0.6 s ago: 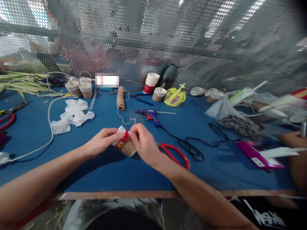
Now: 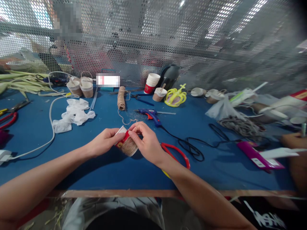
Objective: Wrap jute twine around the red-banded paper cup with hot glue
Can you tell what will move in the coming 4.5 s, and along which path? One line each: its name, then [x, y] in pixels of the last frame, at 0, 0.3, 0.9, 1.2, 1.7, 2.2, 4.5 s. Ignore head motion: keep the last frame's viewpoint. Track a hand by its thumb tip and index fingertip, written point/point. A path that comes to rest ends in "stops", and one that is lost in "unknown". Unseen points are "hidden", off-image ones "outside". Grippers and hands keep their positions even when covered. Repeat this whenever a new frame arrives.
red-banded paper cup wrapped in twine: [127, 142] [127, 143] [131, 145] [132, 150] [126, 154] [122, 138] [122, 135]
blue hot glue gun: [151, 114] [151, 114] [151, 114] [151, 114] [151, 114] [150, 114] [149, 131]
jute twine strand: [130, 123] [129, 123] [125, 124] [124, 120] [118, 125] [117, 118] [117, 118]
left hand: [127, 133]/[130, 141] [127, 135]/[129, 143] [128, 139]/[130, 147] [130, 144]/[128, 153] [129, 139]/[125, 149] [122, 130]/[119, 140] [119, 127]/[120, 134]
right hand: [130, 131]/[133, 136] [129, 132]/[133, 137] [129, 129]/[132, 131] [125, 129]/[126, 130] [116, 131]/[118, 133] [150, 114]/[152, 112] [144, 139]/[154, 148]

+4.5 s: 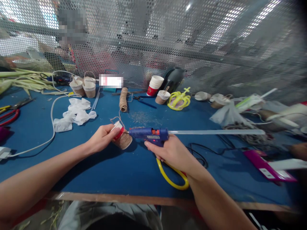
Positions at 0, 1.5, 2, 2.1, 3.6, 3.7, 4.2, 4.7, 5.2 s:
left hand: [120, 128]/[120, 136] [120, 130]/[121, 136] [120, 130]/[120, 137] [120, 130]/[121, 137] [120, 130]/[119, 141] stops

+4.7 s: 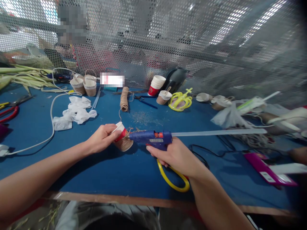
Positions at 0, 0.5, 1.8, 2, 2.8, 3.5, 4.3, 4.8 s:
red-banded paper cup wrapped in twine: [123, 138] [123, 138] [123, 137] [118, 129] [127, 138] [133, 145] [133, 149] [133, 150]
blue hot glue gun: [153, 139] [155, 135] [154, 130] [159, 126] [156, 118] stops
jute twine strand: [120, 119] [120, 119] [120, 119] [120, 119] [120, 119] [137, 128] [138, 135] [139, 127]
right hand: [146, 147]/[154, 154] [148, 143]/[157, 153] [148, 139]/[154, 148] [154, 134]/[162, 142] [150, 116]/[155, 123] [137, 127]/[133, 126] [137, 132]/[138, 133] [136, 135]/[136, 137]

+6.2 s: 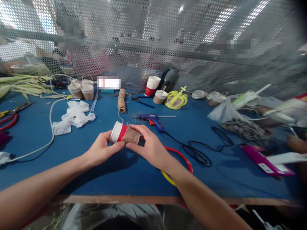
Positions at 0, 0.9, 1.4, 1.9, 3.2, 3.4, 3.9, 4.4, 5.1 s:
red-banded paper cup wrapped in twine: [125, 134] [123, 138] [131, 159] [135, 163] [124, 138] [123, 136] [121, 133] stops
blue hot glue gun: [152, 119] [152, 119] [152, 119] [152, 119] [159, 116] [158, 128] [151, 139] stops
jute twine strand: [122, 120] [122, 120] [124, 131] [111, 136] [115, 121] stops
left hand: [126, 143]/[127, 138] [127, 143]/[128, 140] [130, 170]/[127, 175] [133, 176]/[133, 180] [127, 147]/[129, 144] [126, 144]/[129, 141] [126, 141]/[129, 139] stops
right hand: [126, 144]/[128, 126] [126, 145]/[125, 129] [131, 132]/[123, 130] [112, 130]/[106, 133] [152, 126]/[152, 128] [148, 136]/[149, 140] [147, 142]/[146, 146] [146, 145]/[150, 149] [146, 145]/[150, 150]

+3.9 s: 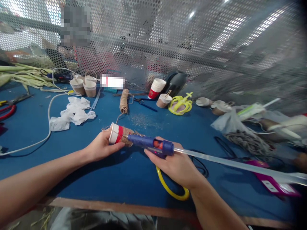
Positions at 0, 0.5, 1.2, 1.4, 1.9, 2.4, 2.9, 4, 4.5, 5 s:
red-banded paper cup wrapped in twine: [121, 135] [120, 134] [121, 135] [121, 135] [121, 135] [122, 137] [122, 137] stops
blue hot glue gun: [153, 144] [152, 146] [152, 147] [152, 147] [153, 146] [156, 143] [156, 144] [159, 141] stops
left hand: [126, 144]/[129, 142] [124, 143]/[126, 142] [125, 144]/[128, 140] [124, 144]/[127, 140] [124, 144]/[128, 141] [124, 146]/[129, 144] [124, 147]/[130, 146] [124, 151]/[126, 151] stops
right hand: [148, 148]/[146, 152] [147, 151]/[150, 156] [146, 151]/[151, 156] [146, 151]/[150, 156] [148, 151]/[151, 157] [150, 146]/[150, 151] [151, 148]/[148, 150] [154, 146]/[150, 151] [153, 146]/[150, 150] [154, 147]/[149, 152]

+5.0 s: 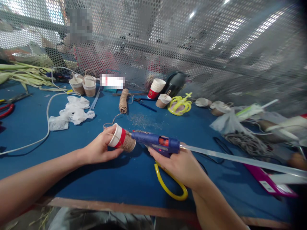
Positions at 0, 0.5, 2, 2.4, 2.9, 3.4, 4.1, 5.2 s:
blue hot glue gun: [158, 142] [157, 144] [159, 145] [160, 141] [161, 141] [160, 143] [159, 143] [150, 119]
left hand: [122, 150]/[125, 150] [123, 149]/[127, 149] [122, 149]/[128, 148] [122, 153]/[126, 153] [122, 153]/[126, 152] [122, 151]/[126, 151] [122, 149]/[127, 149] [122, 151]/[120, 154]
right hand: [153, 147]/[148, 152] [152, 148]/[147, 153] [152, 150]/[150, 154] [152, 147]/[156, 156] [152, 149]/[159, 160] [151, 150]/[156, 159] [150, 150]/[155, 161] [138, 118]/[140, 121]

